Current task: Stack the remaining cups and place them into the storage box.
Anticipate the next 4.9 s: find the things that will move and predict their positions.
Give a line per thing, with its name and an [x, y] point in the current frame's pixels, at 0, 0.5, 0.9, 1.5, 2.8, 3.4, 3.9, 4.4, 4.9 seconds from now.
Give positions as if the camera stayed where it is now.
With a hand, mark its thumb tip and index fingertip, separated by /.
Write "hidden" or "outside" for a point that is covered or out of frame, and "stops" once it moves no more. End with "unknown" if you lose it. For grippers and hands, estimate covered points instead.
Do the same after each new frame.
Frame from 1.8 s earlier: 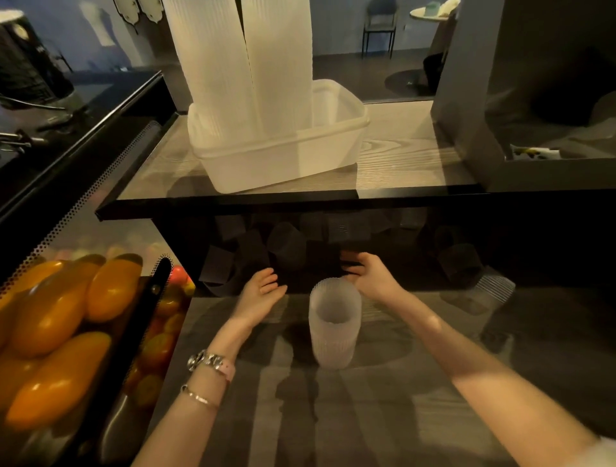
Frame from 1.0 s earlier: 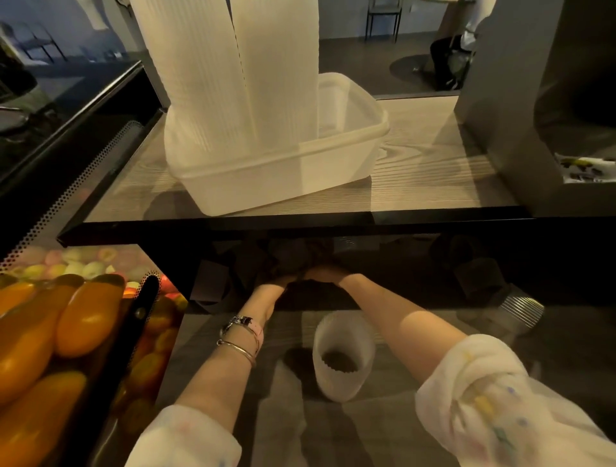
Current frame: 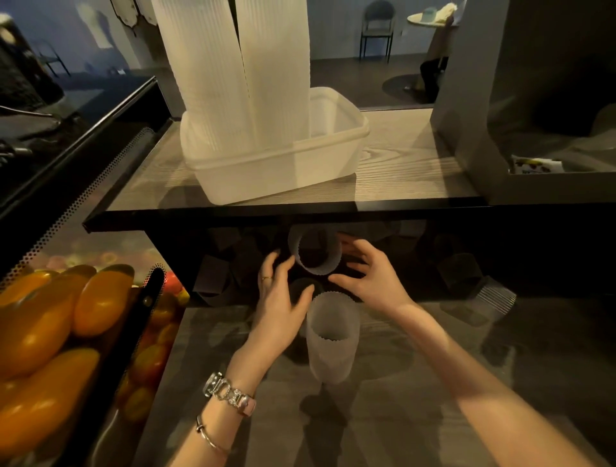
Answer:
tall stack of ribbed plastic cups: [333, 337] [333, 337] [333, 337] [333, 336] [254, 18] [263, 67] [266, 78] stops
clear ribbed plastic cup: [316, 249] [324, 275] [334, 296] hidden hidden hidden hidden hidden hidden
left hand: [311, 286]/[296, 253] [333, 300]/[305, 246] [339, 324]/[314, 272] [337, 369]/[313, 327] [249, 70]/[208, 32] [263, 118]/[252, 119] [228, 141]/[195, 90] [279, 311]/[264, 282] [302, 322]/[290, 292]
right hand: [327, 275]/[333, 240] [325, 303]/[333, 250] [331, 324]/[343, 270] [334, 369]/[345, 323] [252, 47]/[282, 12] [259, 115]/[294, 86] [296, 104]/[332, 69] [331, 298]/[332, 273] [309, 319]/[324, 297]

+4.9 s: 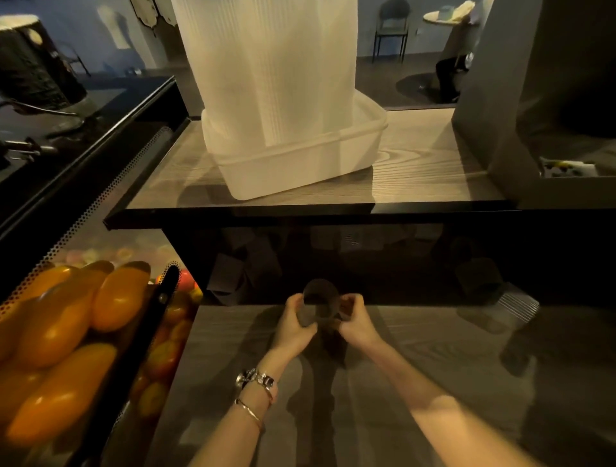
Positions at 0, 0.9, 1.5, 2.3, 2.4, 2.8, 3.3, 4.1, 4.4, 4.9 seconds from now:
clear ribbed plastic cup: [320, 302] [346, 362] [346, 359] [346, 359] [346, 359] [346, 359] [346, 364] stops
clear ribbed plastic cup: [226, 272] [226, 272] [226, 272] [295, 298] [306, 304] [325, 295] [353, 335] [345, 359] [345, 357] hidden
clear ribbed plastic cup: [232, 292] [232, 292] [232, 292] [292, 324] [304, 330] [310, 329] stops
clear ribbed plastic cup: [263, 263] [263, 263] [263, 263] [324, 279] [337, 288] [365, 294] [437, 309] stops
left hand: [315, 324]/[303, 293] [334, 391]/[330, 351] [225, 280]/[205, 290] [291, 293]/[291, 292] [300, 303]/[297, 299] [316, 278]/[319, 280] [335, 359]/[342, 313] [350, 384]/[330, 340] [331, 388]/[317, 353] [286, 326]/[285, 318]
right hand: [322, 321]/[338, 299] [354, 382]/[353, 365] [300, 287]/[309, 268] [316, 290]/[325, 279] [325, 296]/[336, 286] [331, 322]/[330, 268] [350, 365]/[358, 307] [340, 382]/[350, 330] [336, 365]/[354, 317] [325, 303]/[323, 306]

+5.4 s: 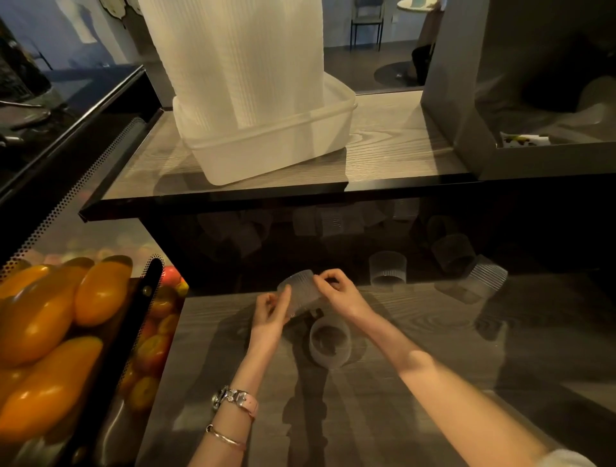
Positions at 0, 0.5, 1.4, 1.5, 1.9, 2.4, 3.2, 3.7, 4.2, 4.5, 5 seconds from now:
clear ribbed plastic cup: [330, 344] [330, 344] [339, 347] [342, 345] [344, 345] [344, 345] [344, 345] [344, 345] [341, 351] [346, 349] [346, 349]
clear ribbed plastic cup: [299, 292] [326, 322] [339, 339] [342, 338] hidden hidden hidden hidden hidden hidden hidden
clear ribbed plastic cup: [388, 270] [388, 270] [388, 270] [388, 270] [388, 270] [398, 269] [335, 288] [343, 330] [346, 352] hidden hidden
left hand: [288, 290]/[283, 295] [332, 341]/[311, 296] [347, 359]/[328, 317] [352, 358]/[329, 313] [356, 284]/[347, 263] [376, 285]/[374, 264] [334, 301]/[319, 274] [339, 337]/[322, 301] [344, 366]/[329, 327] [350, 363]/[326, 307] [445, 311]/[428, 287]
right hand: [313, 277]/[314, 279] [333, 332]/[335, 295] [345, 359]/[347, 319] [349, 357]/[350, 318] [402, 283]/[416, 261] [390, 294]/[399, 267] [340, 300]/[344, 276] [346, 336]/[350, 303] [344, 362]/[348, 327] [358, 359]/[370, 305] [471, 276]/[493, 253]

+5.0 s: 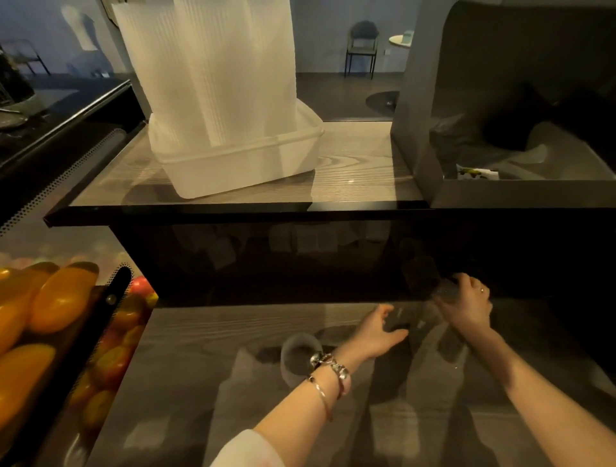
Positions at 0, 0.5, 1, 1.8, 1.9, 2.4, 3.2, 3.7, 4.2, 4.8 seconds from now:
clear ribbed plastic cup: [300, 359] [300, 359] [300, 359] [300, 359] [300, 359] [306, 368] stops
clear ribbed plastic cup: [447, 294] [399, 312] [363, 340] [297, 343] [294, 348] [307, 359] hidden hidden hidden hidden
clear ribbed plastic cup: [421, 273] [421, 273] [421, 273] [421, 273] [421, 273] [421, 273] [421, 273] [423, 273] [396, 284] [396, 283]
left hand: [404, 332]/[391, 307] [409, 340]/[395, 301] [356, 356]/[351, 315] [300, 365]/[293, 317] [296, 371]/[285, 323] [314, 383]/[302, 341] [349, 333]/[332, 286] [396, 298]/[386, 275] [382, 310]/[372, 277] [387, 295]/[380, 271]
right hand: [432, 298]/[453, 277] [398, 300]/[413, 297] [366, 361]/[369, 322] [296, 367]/[304, 318] [290, 369]/[297, 319] [299, 385]/[307, 343] [361, 332]/[366, 294] [416, 284]/[423, 275] [388, 297]/[403, 273] [390, 305]/[397, 281]

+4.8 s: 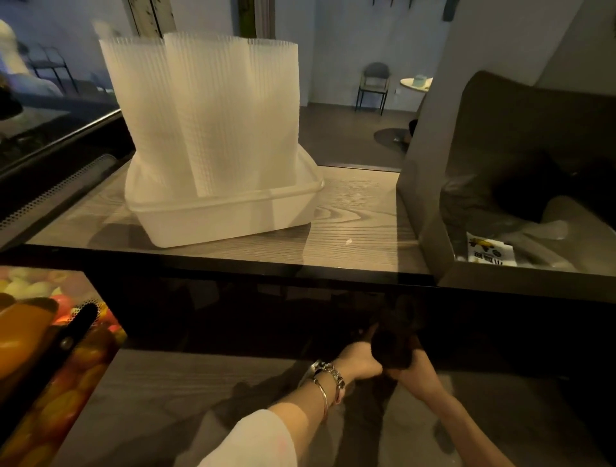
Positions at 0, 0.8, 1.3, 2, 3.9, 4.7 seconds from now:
clear ribbed plastic cup: [393, 347] [289, 392] [272, 446] hidden hidden hidden
clear ribbed plastic cup: hidden hidden hidden hidden [291, 317] [257, 379]
left hand: [381, 362]/[375, 330] [296, 415]/[288, 357] outside/[271, 410] [258, 364]/[248, 332] [259, 316]/[258, 316] [267, 404]/[244, 363]
right hand: [384, 373]/[394, 343] [302, 408]/[309, 370] outside/[292, 418] [313, 370]/[320, 328] [294, 327]/[296, 302] [291, 382]/[284, 349]

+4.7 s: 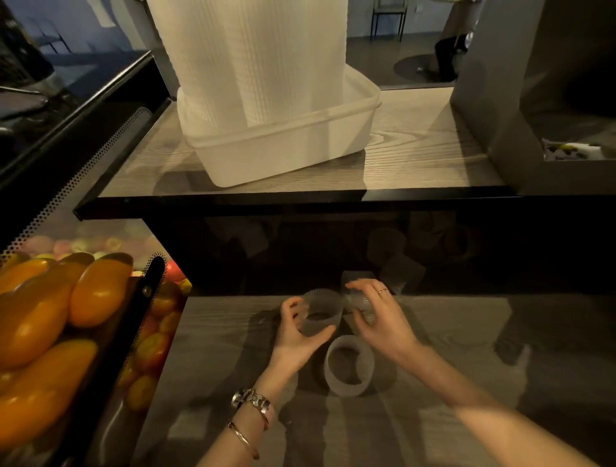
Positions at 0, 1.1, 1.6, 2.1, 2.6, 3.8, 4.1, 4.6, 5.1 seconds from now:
clear ribbed plastic cup: [348, 366] [348, 366] [348, 366] [352, 379] stops
clear ribbed plastic cup: [320, 311] [329, 319] [345, 330] [352, 367] hidden hidden hidden hidden hidden
clear ribbed plastic cup: [358, 290] [382, 304] [382, 304] [382, 304] [382, 304] [349, 321] [357, 322] [357, 381] [354, 388]
left hand: [332, 331]/[305, 298] [316, 336]/[310, 302] [354, 354]/[334, 303] [368, 404]/[345, 348] [338, 346]/[329, 316] [341, 334]/[328, 298] [350, 318]/[334, 294] [351, 390]/[331, 345] [361, 405]/[336, 356]
right hand: [353, 311]/[343, 282] [338, 335]/[334, 301] [355, 349]/[356, 308] [361, 401]/[361, 356] [405, 341]/[404, 303] [349, 331]/[355, 302] [350, 309]/[357, 292] [343, 376]/[354, 331] [352, 397]/[359, 356]

